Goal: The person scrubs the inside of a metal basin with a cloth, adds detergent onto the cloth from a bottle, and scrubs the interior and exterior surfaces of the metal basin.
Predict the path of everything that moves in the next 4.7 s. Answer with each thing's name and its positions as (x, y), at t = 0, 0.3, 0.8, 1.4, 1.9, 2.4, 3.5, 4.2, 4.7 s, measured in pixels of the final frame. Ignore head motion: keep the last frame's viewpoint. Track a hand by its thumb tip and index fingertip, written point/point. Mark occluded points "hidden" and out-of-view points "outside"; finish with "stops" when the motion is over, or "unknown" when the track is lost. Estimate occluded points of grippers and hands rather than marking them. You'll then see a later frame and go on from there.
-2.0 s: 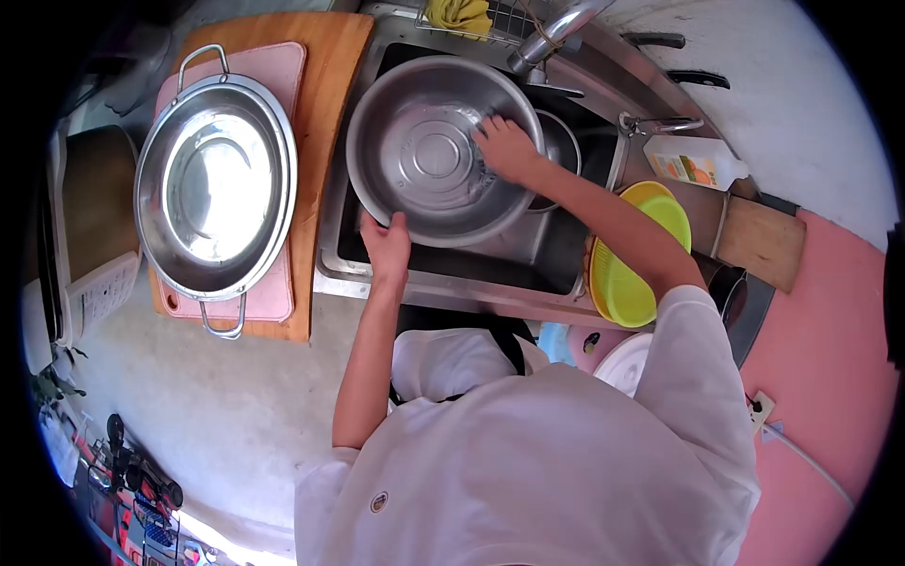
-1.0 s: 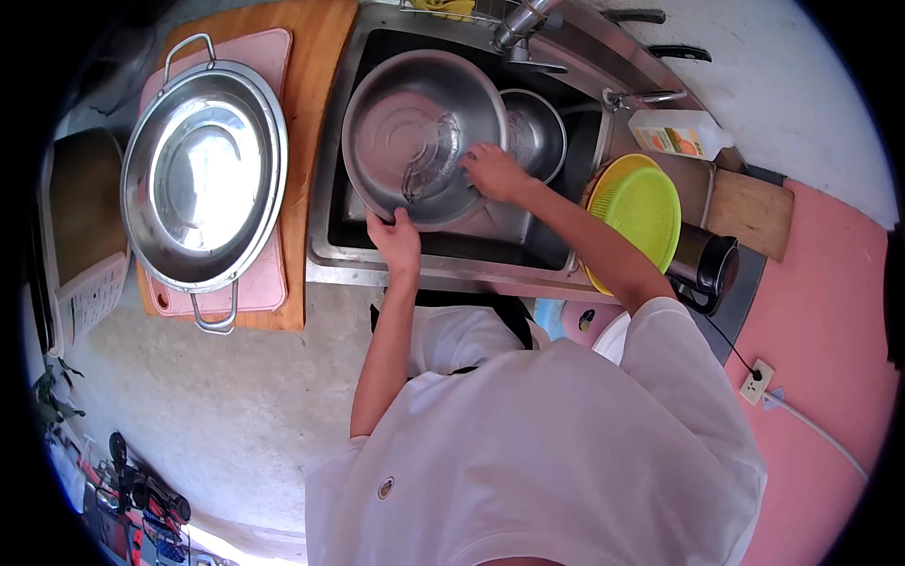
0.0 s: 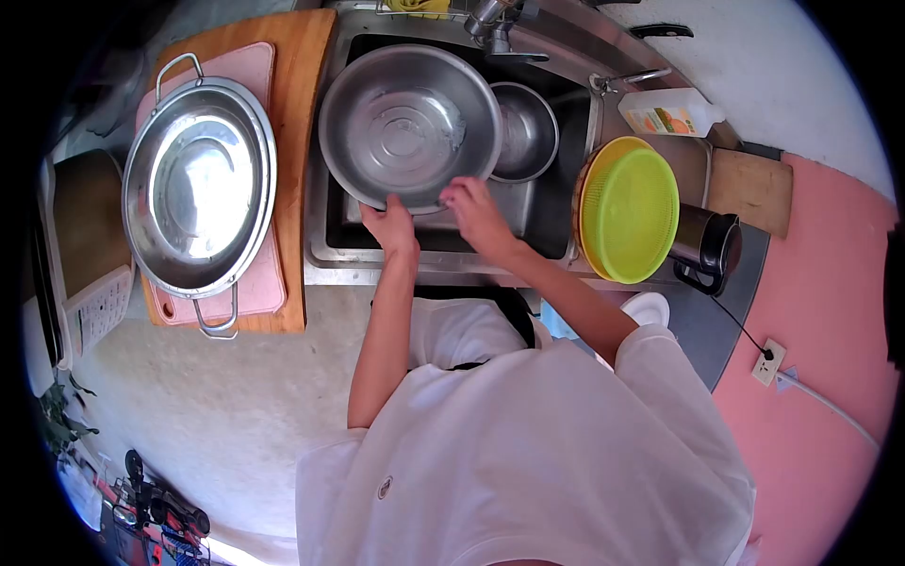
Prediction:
large steel basin with ringed bottom: (410, 129) (424, 127) (433, 144) (446, 170) (476, 186) (472, 176) (458, 189) (455, 184) (445, 145)
gray dishcloth: (448, 198) (423, 195) (441, 216) (441, 217) (431, 172) (421, 125) (456, 138) (449, 129) (434, 215)
left hand: (391, 193)/(374, 180) (401, 189)/(385, 174) (419, 202)/(397, 195) (410, 232)/(412, 228) (422, 241)/(424, 241) (422, 234)/(426, 230) (390, 208)/(383, 209) (384, 207)/(367, 177) (391, 186)/(359, 147)
right hand: (451, 205)/(446, 193) (429, 194)/(422, 188) (459, 221)/(437, 212) (446, 218)/(442, 207) (454, 188)/(451, 178) (422, 119)/(425, 122) (473, 157)/(466, 152) (463, 142)/(451, 138) (433, 224)/(425, 212)

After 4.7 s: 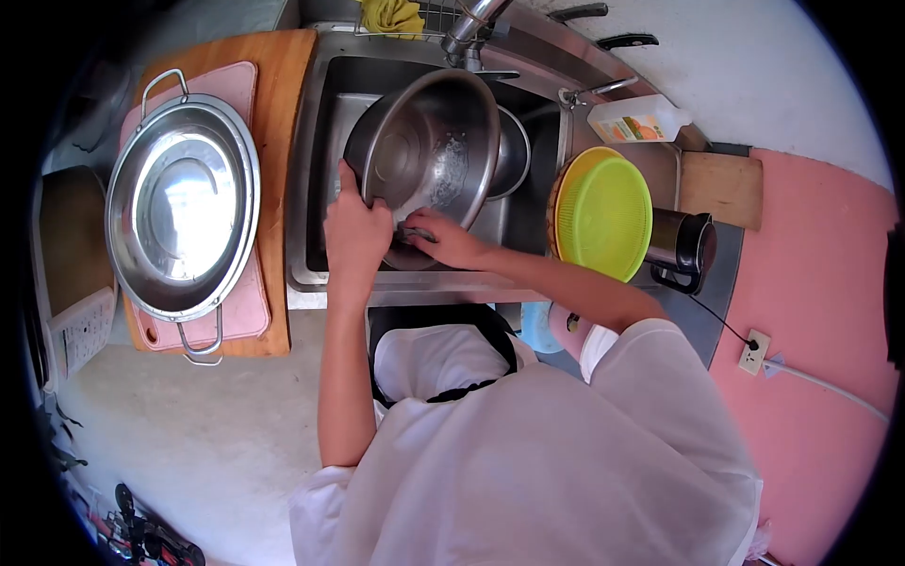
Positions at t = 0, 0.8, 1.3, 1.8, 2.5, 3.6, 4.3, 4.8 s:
large steel basin with ringed bottom: (424, 163) (434, 182) (423, 189) (476, 175) (455, 178) (436, 186) (498, 155) (487, 164)
smaller steel basin with smooth bottom: (505, 151) (505, 151) (505, 151) (505, 151) (505, 151) (499, 149) (520, 165) (457, 179)
gray dishcloth: (414, 233) (428, 143) (447, 176) (492, 232) (490, 235) (482, 209) (507, 244) (482, 253)
left hand: (373, 204)/(340, 167) (358, 236)/(353, 231) (366, 242)/(369, 240) (366, 229)/(374, 155) (379, 218)/(378, 206) (357, 243)/(349, 231) (417, 194)/(414, 189) (380, 194)/(379, 190)
right hand: (414, 242)/(405, 231) (414, 175)/(418, 152) (445, 183)/(434, 175) (491, 211)/(488, 213) (484, 231)/(485, 231) (489, 190)/(484, 196) (508, 219)/(501, 228) (466, 224)/(467, 243)

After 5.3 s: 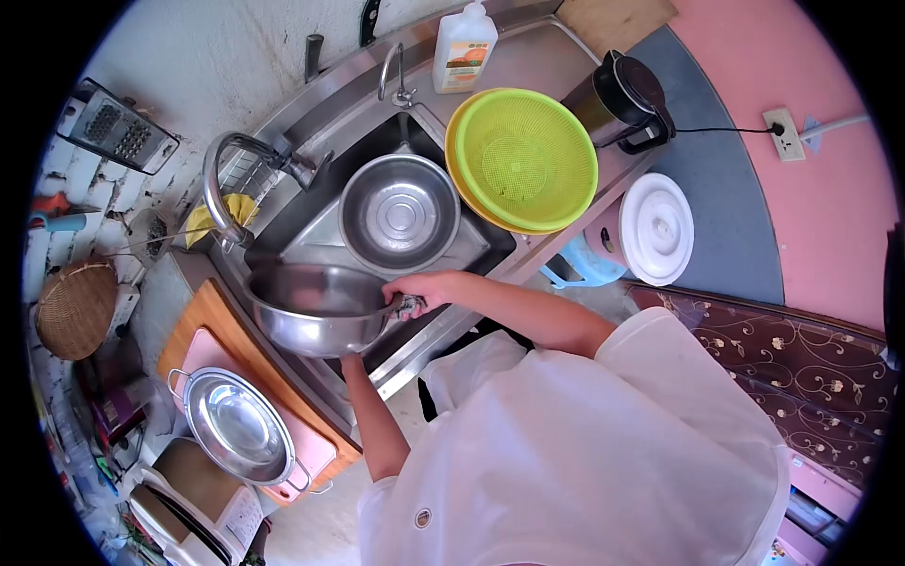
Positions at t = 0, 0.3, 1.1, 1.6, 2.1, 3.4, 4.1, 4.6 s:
smaller steel basin with smooth bottom: (322, 307) (368, 263) (346, 281) (354, 298) (360, 279) (355, 296) (349, 312) (353, 258)
gray dishcloth: (410, 304) (439, 284) hidden hidden (483, 248) (454, 7) (395, 139) (447, 132)
left hand: (361, 324)/(346, 313) (316, 322)/(326, 318) (364, 330)/(358, 320) (360, 357)/(323, 355) (359, 329)/(340, 322) (378, 339)/(370, 330) (375, 354)/(369, 345) (373, 305)/(371, 301)
right hand: (383, 302)/(389, 313) (416, 270)/(422, 281) (444, 251)/(445, 240) (427, 254)/(427, 245) (476, 223)/(469, 230) outside (383, 111)/(388, 139) (419, 108)/(426, 124)

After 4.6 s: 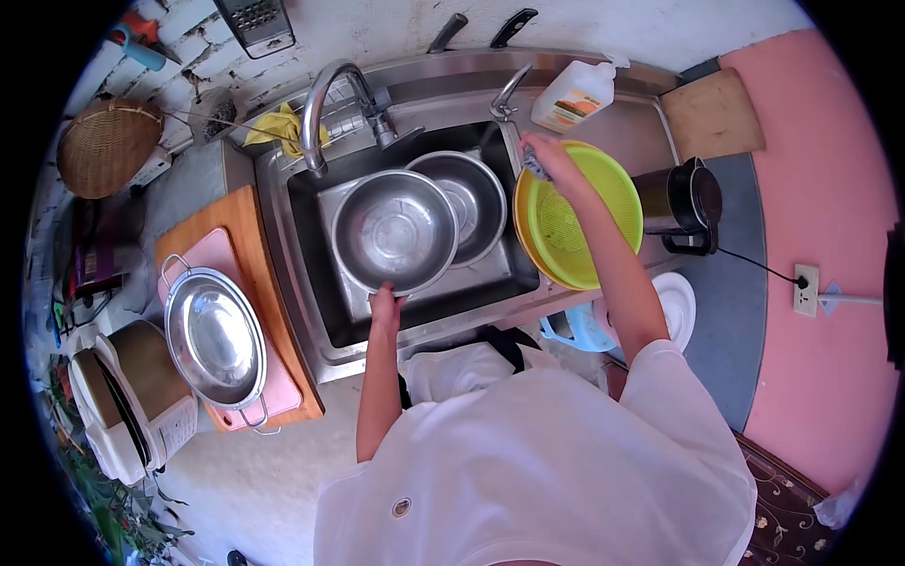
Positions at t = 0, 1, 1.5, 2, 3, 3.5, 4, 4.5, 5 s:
smaller steel basin with smooth bottom: (394, 232) (451, 202) stops
gray dishcloth: (536, 164) (581, 61) (562, 58) (588, 58) (589, 56) (591, 55) (583, 52) (584, 49) (597, 70)
left hand: (390, 281)/(388, 277) (507, 166)/(508, 180) (565, 56)/(545, 50) (597, 59)/(579, 55) (594, 57)/(583, 53) (595, 55)/(582, 52) (591, 53)/(573, 47) (590, 51)/(569, 44) (589, 72)/(593, 62)
right hand: (523, 132)/(521, 148) (584, 55)/(573, 43) (624, 55)/(623, 43) (625, 66)/(621, 60) (623, 62)/(621, 56) (624, 62)/(620, 56) (624, 64)/(621, 58) (624, 64)/(622, 59) (615, 47)/(604, 67)

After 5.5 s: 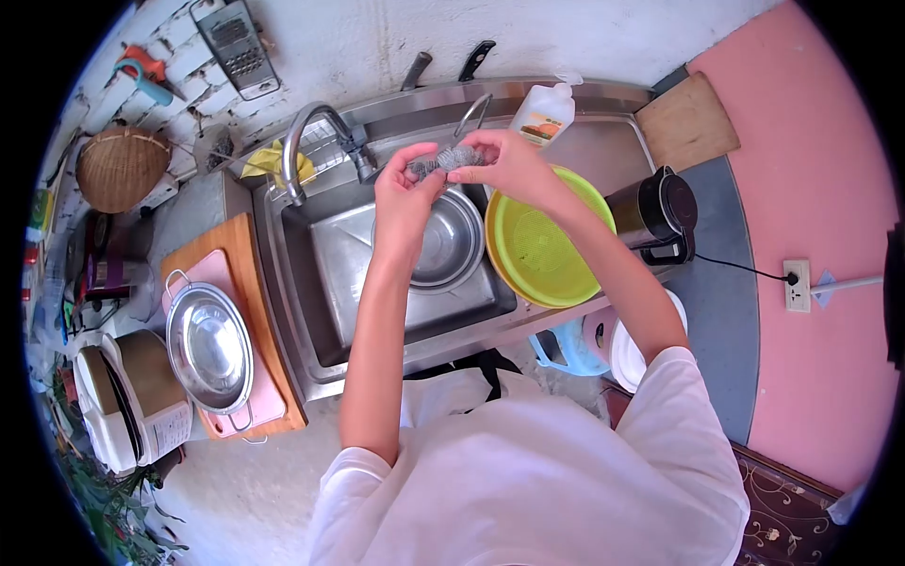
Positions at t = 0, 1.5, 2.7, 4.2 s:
smaller steel basin with smooth bottom: (436, 239) (423, 231) (329, 360) (285, 472)
gray dishcloth: (445, 161) (446, 277) (333, 319) (329, 484)
left hand: (441, 173)/(435, 150) (387, 245)/(368, 243) (345, 418)/(315, 399) (340, 498)/(300, 493)
right hand: (451, 177)/(466, 164) (443, 278)/(446, 276) (351, 332)/(338, 330) (354, 478)/(337, 479)

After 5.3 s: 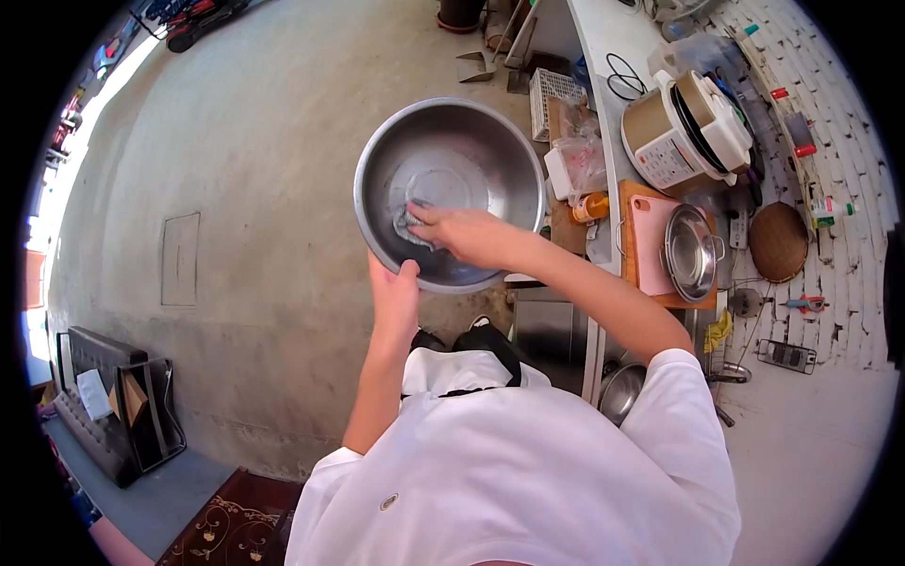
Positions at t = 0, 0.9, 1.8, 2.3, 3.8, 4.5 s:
smaller steel basin with smooth bottom: (450, 194) (356, 94) (215, 130) (195, 153) (239, 341) (284, 414)
gray dishcloth: (414, 224) (351, 129) (195, 160) (194, 188) (281, 379) (289, 431)
left hand: (412, 265)/(390, 228) (349, 147)/(327, 139) (229, 171)/(211, 176) (225, 171)/(205, 191) (303, 339)/(293, 376) (336, 370)/(343, 406)
right hand: (444, 245)/(422, 225) (377, 130)/(343, 126) (213, 144)/(193, 159) (205, 170)/(191, 191) (277, 346)/(278, 383) (280, 405)/(286, 428)

